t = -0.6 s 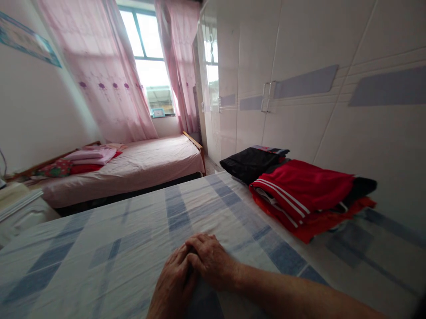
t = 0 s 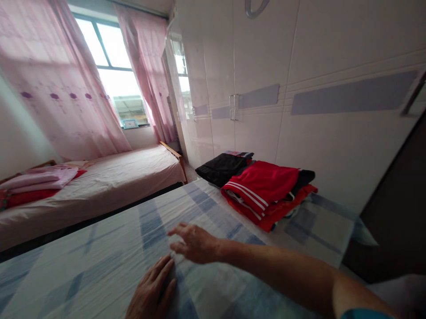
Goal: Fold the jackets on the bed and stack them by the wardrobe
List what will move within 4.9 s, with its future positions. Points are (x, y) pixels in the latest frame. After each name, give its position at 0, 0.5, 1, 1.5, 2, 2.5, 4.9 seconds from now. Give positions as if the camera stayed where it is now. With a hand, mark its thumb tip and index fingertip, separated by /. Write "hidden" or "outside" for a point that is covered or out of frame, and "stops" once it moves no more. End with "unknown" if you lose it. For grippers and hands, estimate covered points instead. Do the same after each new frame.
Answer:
red and navy jacket with white stripes: (264, 184) (264, 185) (202, 235) (147, 277) outside outside outside
left hand: (173, 280)/(175, 260) (172, 279)/(175, 262) (157, 264)/(157, 241) (97, 264)/(101, 262) outside unknown
right hand: (170, 246)/(166, 235) (272, 177)/(271, 179) (166, 214)/(163, 226) (202, 205)/(198, 209) (208, 223)/(206, 223) (208, 222)/(207, 222) (232, 185)/(229, 180)

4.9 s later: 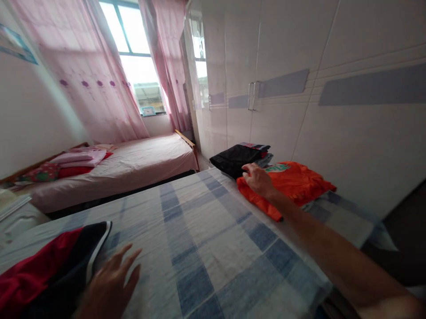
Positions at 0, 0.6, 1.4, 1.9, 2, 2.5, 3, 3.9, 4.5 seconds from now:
orange jacket with green print: (290, 186) (273, 185) (165, 293) (137, 255) (130, 246) (147, 260) (71, 243) outside outside
teal jacket with white stripes: hidden hidden (257, 197) (257, 197) (257, 197) (257, 197) (257, 197) (257, 197) (285, 193)
left hand: (134, 268)/(138, 252) (147, 268)/(149, 255) (135, 261)/(131, 274) unknown
right hand: (246, 176)/(244, 171) (258, 159)/(252, 164) (203, 211)/(205, 215) (213, 212)/(212, 213) (213, 212)/(212, 213) (212, 211)/(212, 214) (213, 212)/(212, 214) (213, 212)/(210, 214) (277, 184)/(280, 185)

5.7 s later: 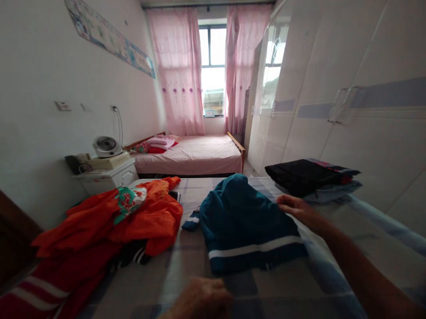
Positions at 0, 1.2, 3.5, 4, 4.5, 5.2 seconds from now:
teal jacket with white stripes: (243, 226) (229, 204) (118, 216) (107, 217) (111, 215) (125, 206)
left hand: (224, 307)/(227, 312) (187, 159)/(186, 158) (194, 222)/(195, 216) (183, 199)/(186, 199) (194, 209)/(194, 204) (216, 233)/(221, 226)
right hand: (278, 206)/(278, 208) (286, 213)/(284, 215) unknown

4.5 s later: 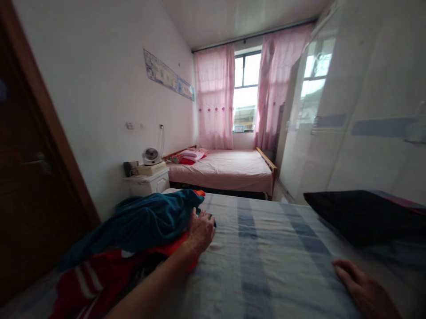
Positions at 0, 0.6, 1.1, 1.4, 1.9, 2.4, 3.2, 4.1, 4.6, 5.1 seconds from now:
teal jacket with white stripes: (143, 223) (154, 217) (154, 217) (154, 217) (154, 217) (154, 217) (154, 217) (154, 217) (154, 217) hidden
black jacket with gray and red pattern: (369, 217) (369, 217) (351, 202) (324, 214) (303, 289) (313, 294) (224, 267) (239, 268) (193, 241) (167, 226)
left hand: (214, 230)/(215, 224) (236, 266)/(243, 259) (238, 266)/(246, 261) (237, 262)/(243, 253) (244, 253)/(248, 246) (271, 246)/(267, 236) (194, 188)/(190, 183) (237, 240)/(242, 242) unknown

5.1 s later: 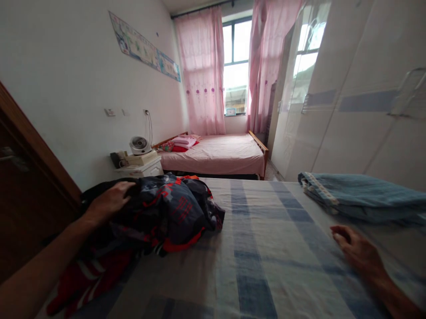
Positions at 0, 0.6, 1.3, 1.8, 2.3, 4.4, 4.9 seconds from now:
black jacket with gray and red pattern: (163, 211) (149, 217) (166, 202) stops
light blue checked garment with lace trim: (366, 197) (366, 197) (366, 197) (361, 186) (375, 184) (159, 233) (152, 201)
left hand: (127, 192)/(135, 186) (214, 222)/(221, 220) (229, 232)/(236, 226) (231, 240)/(238, 236) (232, 239)/(239, 237) (162, 213)/(163, 209) (93, 139)/(84, 142)
right hand: (337, 235)/(334, 231) (337, 234)/(333, 231) (339, 231)/(333, 228) (326, 202)/(328, 196) (386, 137)/(364, 144) (314, 235)/(309, 233) (295, 236)/(289, 234)

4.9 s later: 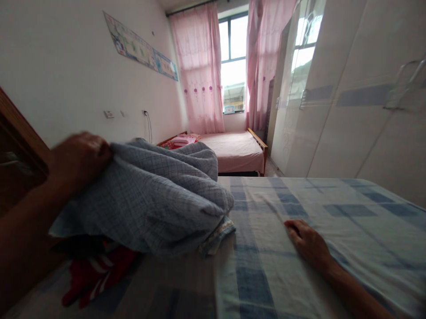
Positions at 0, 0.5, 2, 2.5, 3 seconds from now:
light blue checked garment with lace trim: (153, 199) (159, 230) stops
left hand: (94, 141)/(85, 144) (97, 235)/(92, 211) unknown

